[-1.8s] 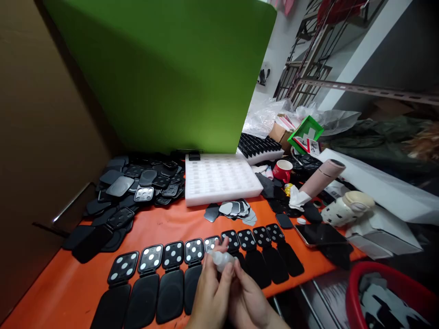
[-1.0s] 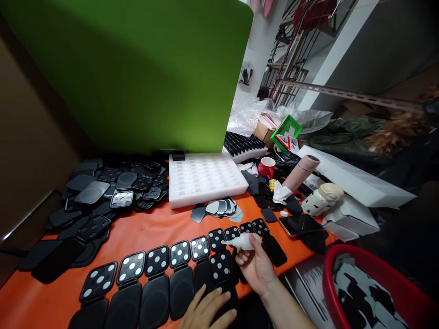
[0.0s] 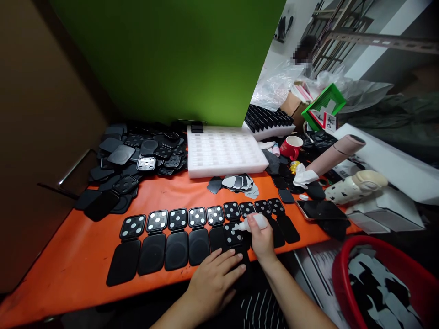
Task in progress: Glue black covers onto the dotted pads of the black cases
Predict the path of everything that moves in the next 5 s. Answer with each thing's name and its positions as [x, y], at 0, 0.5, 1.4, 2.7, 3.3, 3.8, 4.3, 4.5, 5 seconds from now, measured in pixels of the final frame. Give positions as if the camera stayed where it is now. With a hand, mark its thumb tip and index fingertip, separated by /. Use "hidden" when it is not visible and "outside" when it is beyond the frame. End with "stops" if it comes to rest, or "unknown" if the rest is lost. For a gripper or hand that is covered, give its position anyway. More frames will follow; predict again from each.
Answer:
right hand: [250, 215]/[248, 217] [249, 216]/[248, 217] [248, 215]/[247, 217] [251, 208]/[245, 216] [257, 208]/[250, 213] [250, 214]/[244, 221] [246, 216]/[242, 219] stops

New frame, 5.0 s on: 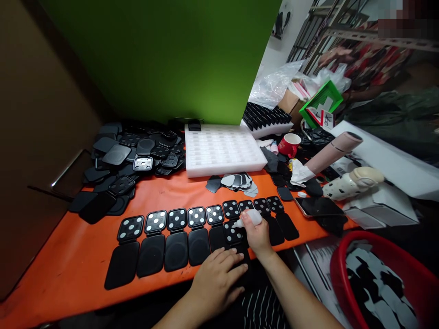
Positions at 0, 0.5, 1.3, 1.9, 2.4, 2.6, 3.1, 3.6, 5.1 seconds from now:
small white glue bottle: [250, 218] [252, 217] [250, 216] [249, 216] [250, 216] [249, 217] [250, 218] [251, 217] [239, 236]
left hand: [244, 291]/[250, 268] [244, 291]/[250, 268] [244, 291]/[250, 268] [244, 290]/[250, 267] [244, 290]/[250, 267] [244, 291]/[250, 268] [244, 290]/[250, 267] [244, 290]/[250, 267] [239, 245]/[244, 235]
right hand: [244, 214]/[240, 217] [248, 212]/[244, 213] [247, 209]/[247, 211] [244, 213]/[240, 215] [245, 213]/[241, 216] [244, 215]/[239, 217] [241, 217]/[246, 224] [245, 215]/[244, 222] [237, 224]/[236, 245]

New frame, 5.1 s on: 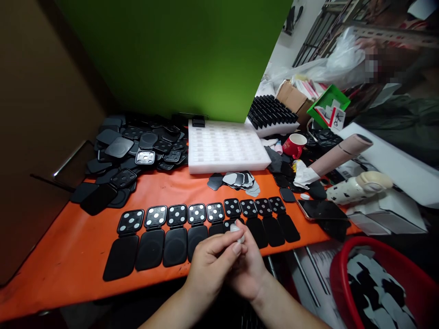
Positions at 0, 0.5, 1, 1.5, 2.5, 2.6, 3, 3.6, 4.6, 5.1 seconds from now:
small white glue bottle: [239, 236] [248, 227] [257, 225] [256, 225] [253, 221] [253, 221] [253, 220] [258, 215] [266, 205] [251, 212]
crumpled white tissue: [305, 175] [305, 175] [305, 175] [305, 175] [305, 175] [305, 175] [305, 175] [305, 175] [244, 190] [214, 209]
left hand: [240, 245]/[245, 235] [237, 240]/[237, 236] [234, 241]/[240, 242] [232, 238]/[237, 240] [227, 236]/[231, 237] [227, 236]/[231, 237] [226, 235]/[229, 234] [223, 232]/[223, 220] [241, 214]/[238, 201] [213, 215]/[211, 218]
right hand: [238, 223]/[236, 244] [256, 214]/[249, 234] [262, 213]/[253, 221] [261, 213]/[254, 219] [257, 212]/[252, 225] [257, 212]/[252, 225] [258, 212]/[252, 224] [266, 206]/[258, 222] [272, 199]/[260, 199] [258, 206]/[246, 211]

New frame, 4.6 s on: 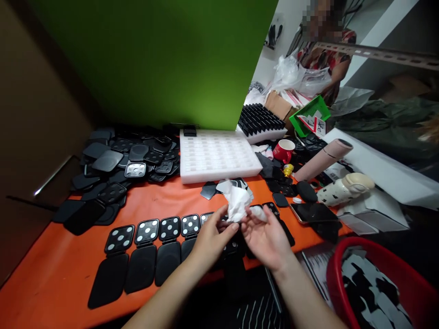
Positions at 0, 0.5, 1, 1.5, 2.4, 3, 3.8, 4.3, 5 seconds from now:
small white glue bottle: [258, 213] [243, 222] [247, 225] [250, 226] [256, 230] [262, 208] [262, 209] [275, 202] [287, 207]
crumpled white tissue: [236, 199] [206, 221] [242, 286] [245, 282] [244, 282] [247, 285] [245, 283] [245, 281] [247, 288]
left hand: [233, 224]/[231, 211] [205, 227]/[204, 230] [234, 304]/[233, 306] [239, 302]/[240, 297] [236, 299]/[238, 295] [235, 291]/[240, 289] [231, 287]/[237, 288] [229, 288]/[236, 290] [232, 292]/[241, 293]
right hand: [264, 206]/[252, 207] [251, 214]/[238, 221] [244, 222]/[242, 225] [246, 222]/[245, 226] [253, 225]/[250, 225] [260, 204]/[257, 210] [257, 207]/[257, 211] [271, 198]/[269, 203] [285, 202]/[281, 207]

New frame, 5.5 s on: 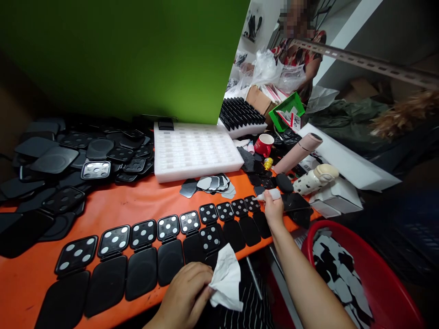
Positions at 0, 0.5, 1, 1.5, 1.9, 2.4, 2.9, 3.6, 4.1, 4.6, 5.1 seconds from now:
small white glue bottle: [270, 196] [277, 200] [226, 200] [228, 202] [227, 205] [202, 211] [203, 204] [233, 229] [233, 229] [284, 215] [257, 215]
crumpled white tissue: [226, 281] [223, 285] [219, 286] [218, 291] [219, 289] [222, 284] [223, 280] [221, 279] [57, 210] [256, 167] [262, 168]
left hand: [212, 288]/[218, 287] [209, 289]/[213, 290] [210, 293]/[202, 303] [209, 295]/[199, 308] [210, 296]/[201, 308] [212, 293]/[204, 304] [213, 288]/[205, 301] [213, 292]/[207, 302] [76, 224]/[69, 225] [255, 183]/[248, 176] [149, 212]/[145, 224]
right hand: [267, 191]/[266, 194] [275, 194]/[272, 197] [222, 199]/[221, 205] [223, 199]/[221, 204] [223, 202]/[223, 206] [196, 211]/[199, 217] [197, 203]/[199, 208] [239, 221]/[234, 228] [238, 222]/[234, 229] [288, 211]/[287, 216] [260, 209]/[257, 211]

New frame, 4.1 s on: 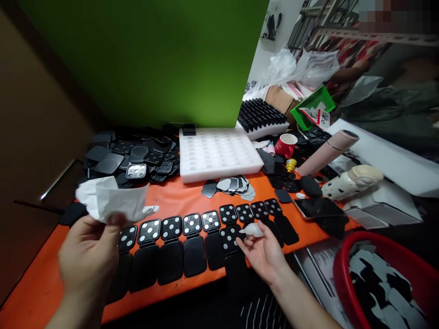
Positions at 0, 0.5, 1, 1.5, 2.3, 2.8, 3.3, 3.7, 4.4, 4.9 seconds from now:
small white glue bottle: [253, 230] [311, 219] [278, 218] [210, 205] [214, 203] [201, 206] [203, 212] [205, 206] [182, 210] [181, 204]
crumpled white tissue: [113, 201] [276, 168] [284, 169] stops
left hand: [126, 213]/[121, 213] [276, 184]/[268, 177] [178, 207]/[174, 217] [206, 288]/[217, 274] [233, 296]/[240, 275] [233, 294]/[241, 275] [234, 293]/[240, 274] [233, 293]/[240, 272] [192, 271]/[196, 274] [192, 269]/[194, 273]
right hand: [259, 223]/[254, 230] [315, 216]/[314, 221] [282, 211]/[278, 213] [206, 202]/[206, 206] [212, 197]/[210, 203] [195, 204]/[200, 209] [197, 210]/[202, 216] [200, 202]/[203, 209] [174, 212]/[179, 217] [173, 205]/[175, 212]

